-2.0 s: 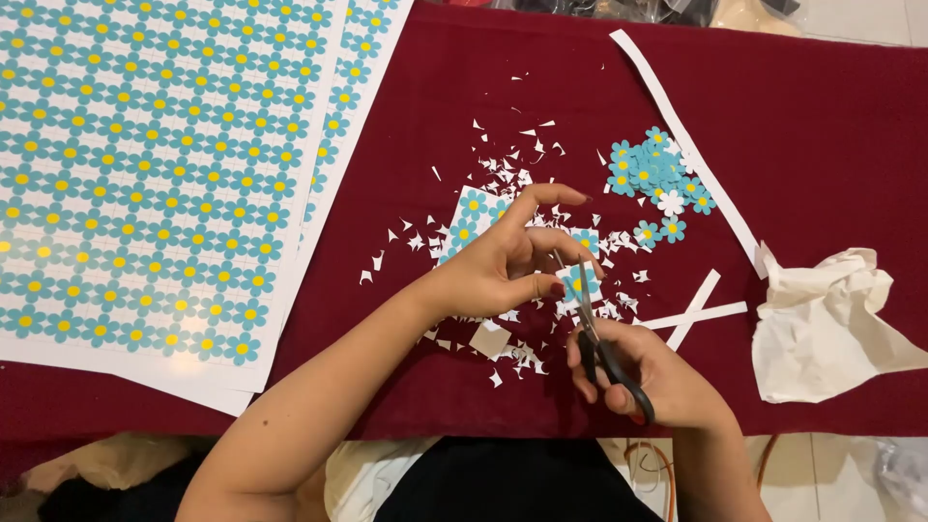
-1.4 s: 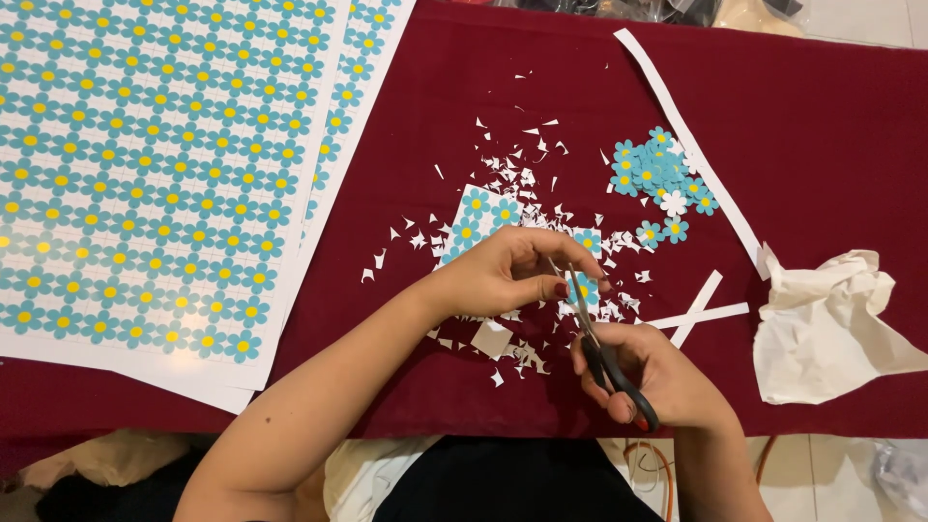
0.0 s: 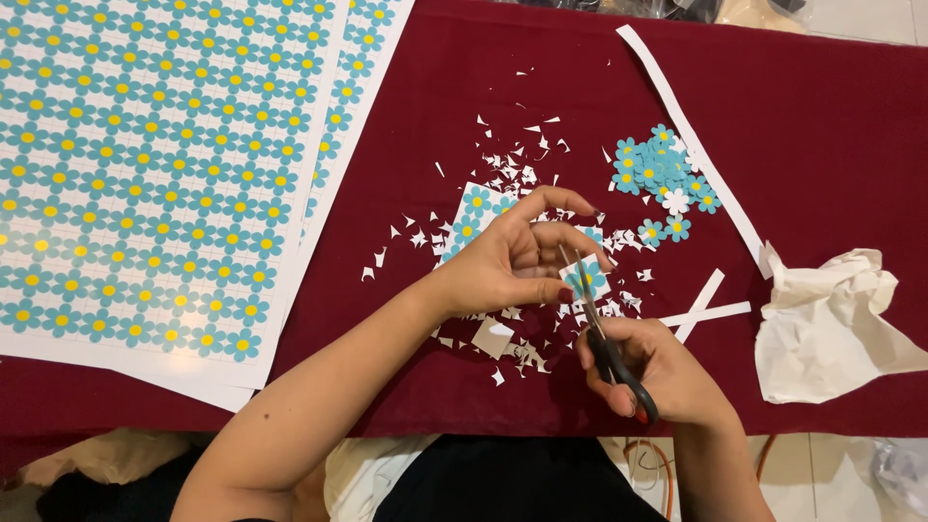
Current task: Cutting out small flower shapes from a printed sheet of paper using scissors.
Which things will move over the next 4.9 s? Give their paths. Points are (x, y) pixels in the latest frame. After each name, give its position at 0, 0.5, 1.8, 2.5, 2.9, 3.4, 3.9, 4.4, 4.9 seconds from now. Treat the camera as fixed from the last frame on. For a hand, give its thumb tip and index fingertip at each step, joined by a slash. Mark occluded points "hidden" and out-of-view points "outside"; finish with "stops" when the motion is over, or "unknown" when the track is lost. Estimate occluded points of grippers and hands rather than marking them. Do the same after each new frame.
black-handled scissors: (596, 332) (598, 328) (675, 293) (670, 281) (652, 279) (574, 302) (586, 309) (589, 287) (594, 285)
small paper square with a blue flower: (584, 278) (584, 275) (577, 246) (580, 282) (551, 213) (582, 276) (586, 283) (571, 238) (580, 252)
left hand: (575, 293)/(588, 221) (572, 293)/(585, 215) (567, 265)/(560, 190) (578, 275)/(583, 221) (540, 213)/(532, 168) (576, 269)/(576, 185) (580, 275)/(579, 189) (560, 231)/(561, 214) (566, 248)/(563, 229)
right hand: (616, 406)/(596, 376) (614, 403)/(597, 373) (610, 327)/(634, 305) (586, 301)/(626, 289) (591, 311)/(617, 288) (557, 358)/(555, 301) (578, 376)/(551, 320) (564, 338)/(560, 299) (575, 333)/(565, 300)

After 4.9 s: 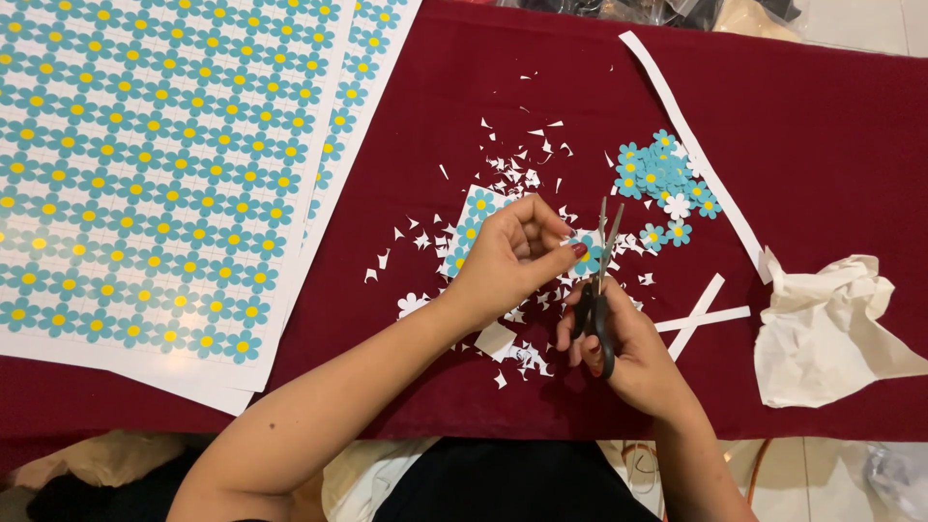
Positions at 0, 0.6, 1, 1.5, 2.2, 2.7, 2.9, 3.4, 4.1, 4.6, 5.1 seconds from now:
small paper square with a blue flower: (584, 257) (588, 258) (587, 259) (584, 264) (582, 263) (582, 261) (590, 253) (582, 236) (582, 246) stops
left hand: (570, 252)/(567, 233) (574, 259)/(564, 216) (576, 259)/(562, 216) (574, 264)/(561, 210) (570, 263)/(558, 207) (571, 256)/(554, 206) (576, 264)/(569, 209) (563, 250)/(562, 207) (558, 247)/(562, 186) (558, 253)/(559, 194) (559, 252)/(556, 194)
right hand: (579, 337)/(568, 305) (580, 338)/(567, 303) (580, 340)/(567, 305) (593, 354)/(574, 318) (594, 358)/(578, 323) (595, 360)/(580, 329) (600, 353)/(583, 321) (596, 333)/(587, 305) (588, 346)/(562, 313) (588, 342)/(565, 310) (589, 350)/(570, 317)

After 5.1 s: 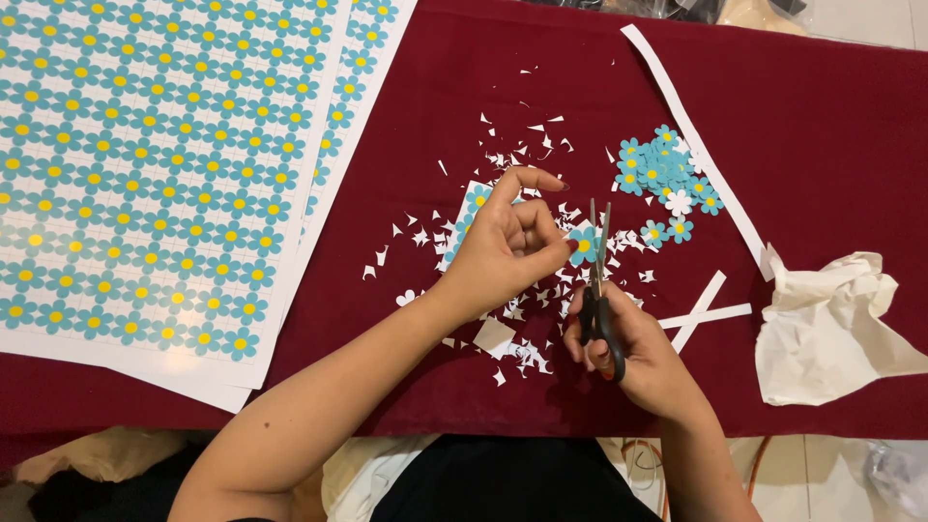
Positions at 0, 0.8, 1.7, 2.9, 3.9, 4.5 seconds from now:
black-handled scissors: (597, 291) (601, 301) (601, 306) (601, 333) (593, 322) (593, 323)
left hand: (559, 248)/(555, 190) (563, 248)/(551, 187) (571, 244)/(553, 191) (556, 235)/(574, 192) (577, 265)/(597, 225) (578, 269)/(599, 227)
right hand: (589, 347)/(569, 314) (596, 356)/(575, 323) (589, 358)/(577, 330) (628, 398)/(577, 365) (597, 378)/(570, 349) (599, 382)/(578, 355)

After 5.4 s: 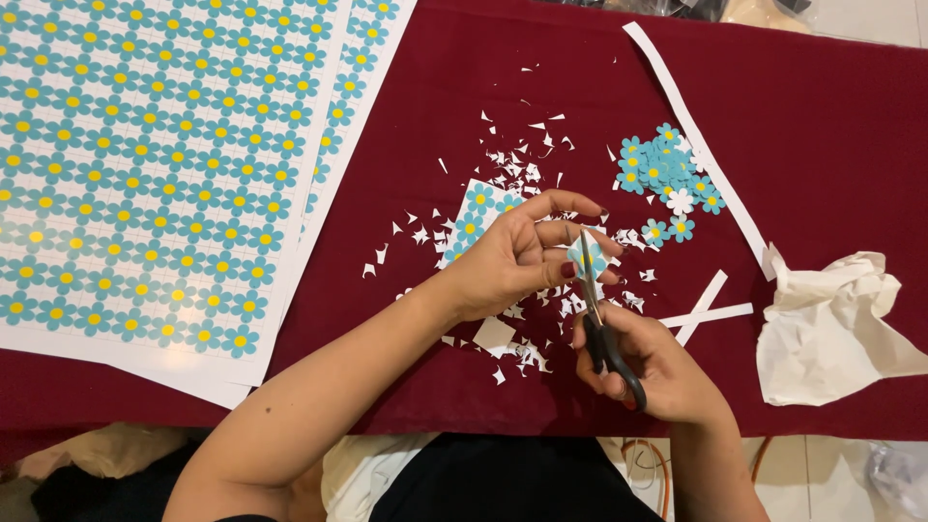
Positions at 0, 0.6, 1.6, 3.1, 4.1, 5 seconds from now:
black-handled scissors: (596, 319) (599, 314) (597, 308) (670, 271) (592, 300) (599, 282)
small paper square with a blue flower: (586, 257) (585, 252) (582, 245) (537, 191) (591, 271) (584, 242)
left hand: (580, 267)/(596, 221) (578, 267)/(590, 204) (575, 261)/(580, 196) (534, 195)/(520, 148) (583, 268)/(588, 196) (566, 239)/(565, 219)
right hand: (601, 380)/(581, 353) (607, 373)/(583, 350) (605, 370)/(575, 344) (589, 292)/(626, 272) (581, 365)/(565, 295) (573, 333)/(567, 295)

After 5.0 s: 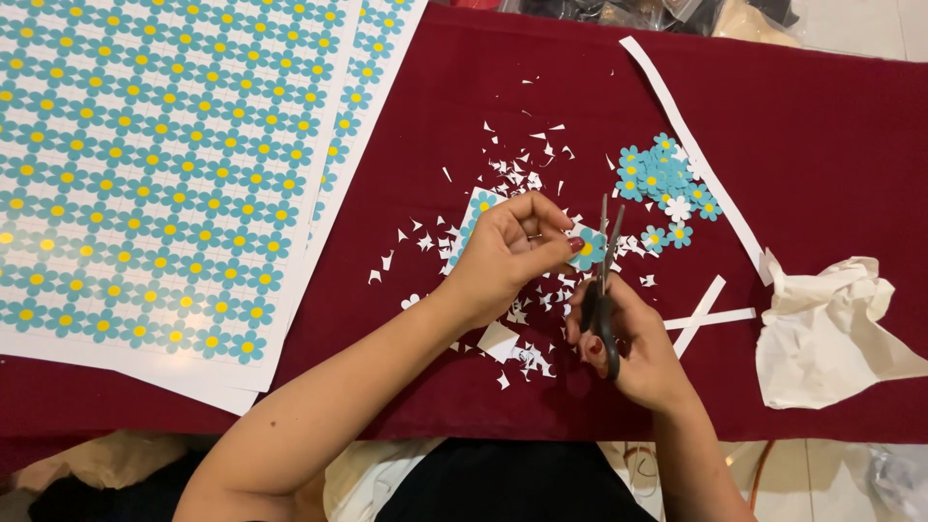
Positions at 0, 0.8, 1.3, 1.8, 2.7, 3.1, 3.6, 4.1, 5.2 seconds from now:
black-handled scissors: (602, 287) (605, 284) (605, 285) (605, 288) (606, 282) (608, 285) (611, 295) (610, 304) (615, 317)
small paper square with a blue flower: (587, 248) (589, 255) (587, 257) (590, 258) (595, 258) (596, 261) (592, 267) (588, 273) (577, 283)
left hand: (569, 245)/(568, 226) (569, 257)/(569, 227) (571, 260)/(569, 224) (573, 257)/(568, 223) (577, 263)/(572, 227) (577, 265)/(573, 225) (575, 269)/(571, 220) (569, 273)/(569, 219) (560, 285)/(566, 222)
right hand: (577, 337)/(570, 300) (591, 334)/(574, 304) (593, 333)/(575, 306) (595, 340)/(576, 309) (593, 333)/(575, 304) (591, 334)/(578, 307) (596, 348)/(583, 316) (597, 356)/(585, 329) (607, 373)/(600, 347)

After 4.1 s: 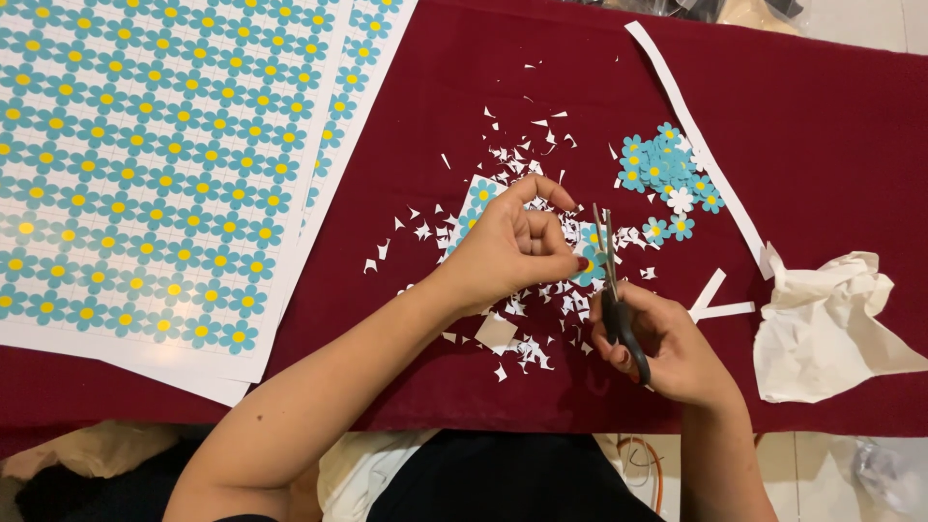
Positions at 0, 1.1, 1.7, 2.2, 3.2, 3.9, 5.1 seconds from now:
black-handled scissors: (612, 297) (616, 310) (689, 243) (667, 236) (595, 272) (598, 269) (607, 297)
small paper square with a blue flower: (590, 265) (578, 275) (588, 275) (585, 235) (578, 224) (580, 227) (582, 248)
left hand: (570, 265)/(571, 209) (561, 277)/(569, 212) (571, 276)/(591, 219) (572, 251)/(579, 206) (570, 242)/(559, 194) (572, 245)/(562, 196) (571, 264)/(570, 192)
right hand: (598, 350)/(585, 321) (606, 367)/(599, 340) (609, 280)/(635, 252) (608, 266)/(617, 252) (585, 315)/(562, 292) (586, 315)/(563, 293) (598, 355)/(585, 329)

